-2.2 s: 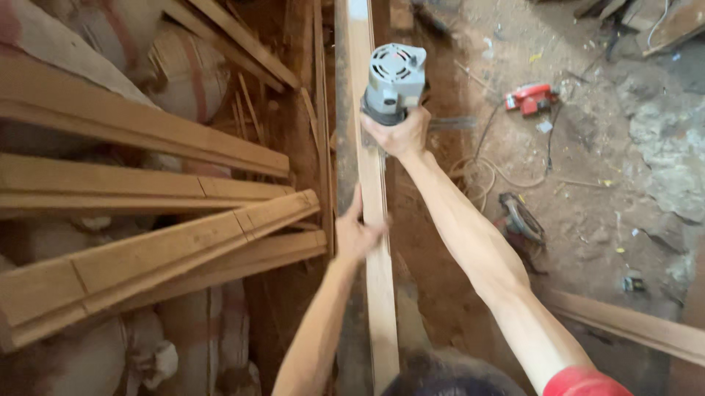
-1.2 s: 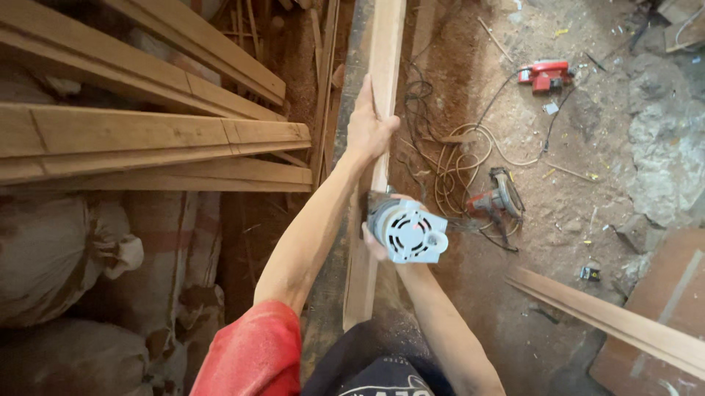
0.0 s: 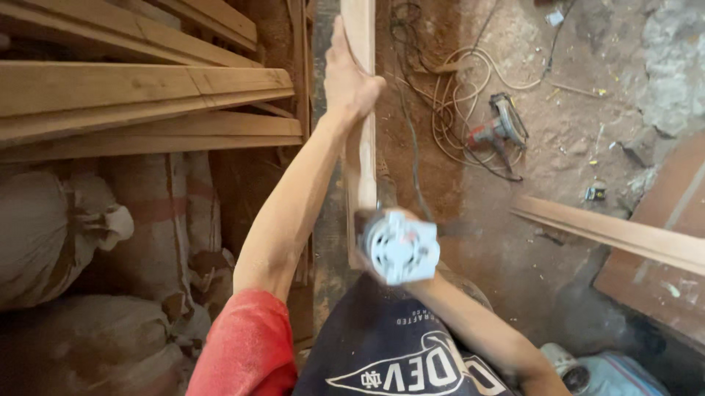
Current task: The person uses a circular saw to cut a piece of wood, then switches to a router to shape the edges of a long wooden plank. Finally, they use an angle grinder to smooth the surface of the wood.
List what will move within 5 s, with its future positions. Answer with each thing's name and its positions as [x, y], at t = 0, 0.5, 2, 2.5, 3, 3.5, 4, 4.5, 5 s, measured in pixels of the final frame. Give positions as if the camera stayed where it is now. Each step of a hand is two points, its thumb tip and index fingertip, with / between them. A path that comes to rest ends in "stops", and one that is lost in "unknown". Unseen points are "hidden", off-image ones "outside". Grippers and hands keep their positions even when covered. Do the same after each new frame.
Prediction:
gray trim router: [397, 246] [394, 240] [388, 297] [385, 171] [386, 299] [374, 121] [360, 58] outside outside
long grooved wooden plank: [360, 38] [356, 42] hidden hidden [346, 149] [337, 36] outside outside outside
right hand: [403, 217]/[386, 215] [380, 234]/[386, 200] [379, 291]/[398, 267] [369, 211]/[377, 180] [372, 289]/[384, 253] [333, 128]/[359, 94] [320, 75]/[346, 41] outside outside

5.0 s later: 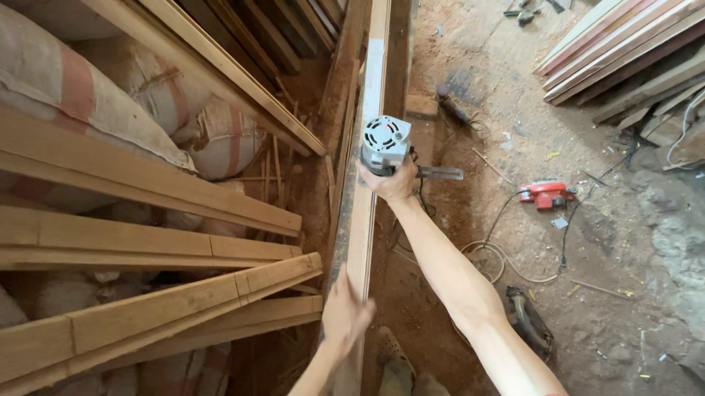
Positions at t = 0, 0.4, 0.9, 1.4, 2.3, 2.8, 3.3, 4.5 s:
gray trim router: [386, 144] [389, 146] [389, 8] [381, 74] [384, 51] [443, 242] [500, 210] [520, 160]
long grooved wooden plank: [365, 198] [371, 125] [362, 140] [361, 131] [356, 196] [361, 200] stops
left hand: [368, 302]/[336, 263] [374, 222]/[353, 205] [365, 232]/[339, 209] [366, 169]/[346, 147] [371, 237]/[341, 212] [428, 211]/[422, 201] [496, 175]/[500, 173] [499, 199]/[494, 203]
right hand: [359, 162]/[380, 141] [362, 154]/[380, 133] [366, 28]/[389, 10] [360, 90]/[368, 71] [365, 77]/[380, 63] [441, 274]/[453, 233] [516, 237]/[512, 205] [514, 169]/[529, 162]

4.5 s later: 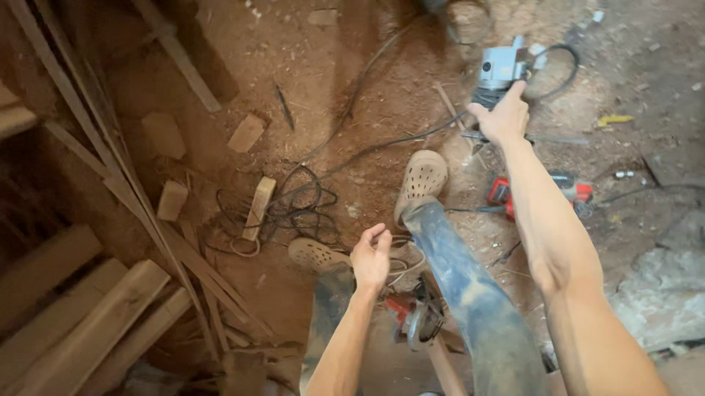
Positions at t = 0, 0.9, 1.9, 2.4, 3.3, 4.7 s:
gray trim router: [498, 75] [412, 112] stops
left hand: [387, 233]/[380, 225] [400, 245]/[395, 240] outside outside outside outside
right hand: [471, 107]/[516, 85] [338, 17]/[371, 3] outside outside outside outside

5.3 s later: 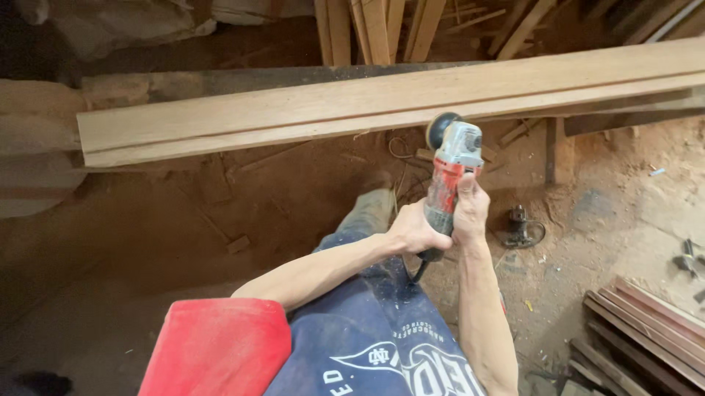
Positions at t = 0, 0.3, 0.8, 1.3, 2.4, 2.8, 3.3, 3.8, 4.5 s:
long grooved wooden plank: [419, 97] [419, 97] [419, 97] [419, 97] [419, 97] [373, 94] [396, 87] [254, 56] [254, 56]
red and gray angle grinder: [446, 185] [411, 184] [258, 166] [261, 163] [337, 151] [381, 173] [395, 177] [300, 155] [167, 157]
left hand: [448, 243]/[440, 215] [411, 239]/[413, 216] [277, 189]/[272, 164] [270, 182]/[272, 158] [284, 145]/[271, 120] [303, 130]/[312, 70] [287, 114]/[309, 61] [288, 201]/[295, 151] [168, 185]/[191, 161]
right hand: [468, 177]/[448, 170] [397, 176]/[406, 170] [237, 177]/[273, 155] [240, 174]/[279, 154] [337, 135]/[337, 136] [393, 166]/[387, 160] [400, 169]/[397, 164] [315, 157]/[315, 153] [142, 171]/[190, 142]

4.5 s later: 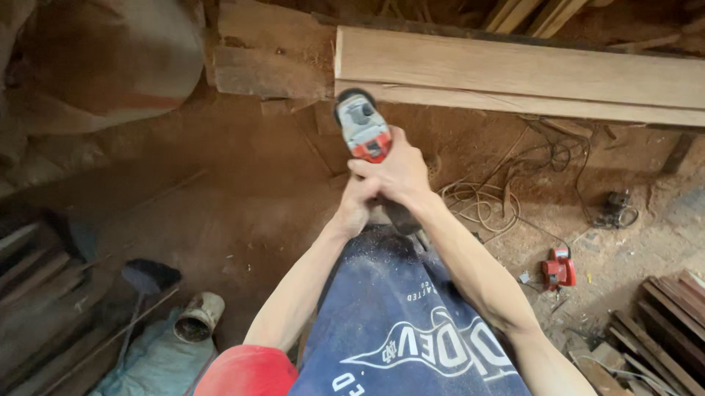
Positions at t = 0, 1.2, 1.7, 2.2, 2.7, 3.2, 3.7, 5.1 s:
red and gray angle grinder: [372, 148] [411, 124] [472, 133] [422, 124] [581, 167] [654, 197] [499, 185] [413, 150]
left hand: [388, 185]/[387, 152] [432, 142]/[420, 119] [489, 156]/[483, 135] [446, 142]/[436, 121] [611, 189]/[591, 167] [683, 217]/[661, 199] [531, 204]/[507, 176] [432, 163]/[421, 140]
right hand: [352, 164]/[387, 130] [391, 139]/[427, 114] [445, 138]/[477, 128] [401, 139]/[435, 111] [558, 173]/[581, 162] [638, 192]/[641, 187] [488, 204]/[507, 171] [395, 166]/[428, 141]

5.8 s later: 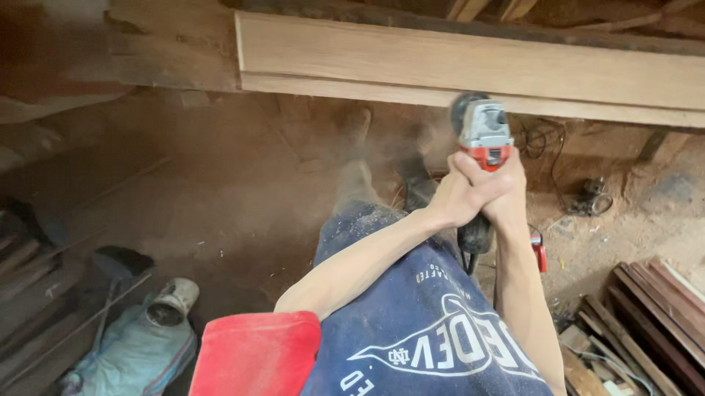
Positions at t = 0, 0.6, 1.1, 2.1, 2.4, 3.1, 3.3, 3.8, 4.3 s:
red and gray angle grinder: [485, 157] [416, 163] [595, 181] [465, 177] [535, 173] outside outside [674, 201] [600, 192]
left hand: [504, 183]/[492, 160] [439, 184]/[428, 159] [624, 200]/[604, 181] [492, 190]/[468, 163] [559, 192]/[541, 166] outside outside outside/[686, 194] [634, 212]/[603, 178]
right hand: [461, 155]/[467, 140] [399, 181]/[432, 151] [573, 188]/[593, 173] [460, 199]/[480, 161] [522, 191]/[545, 162] [693, 200]/outside outside [656, 216]/[677, 190] [588, 212]/[605, 175]

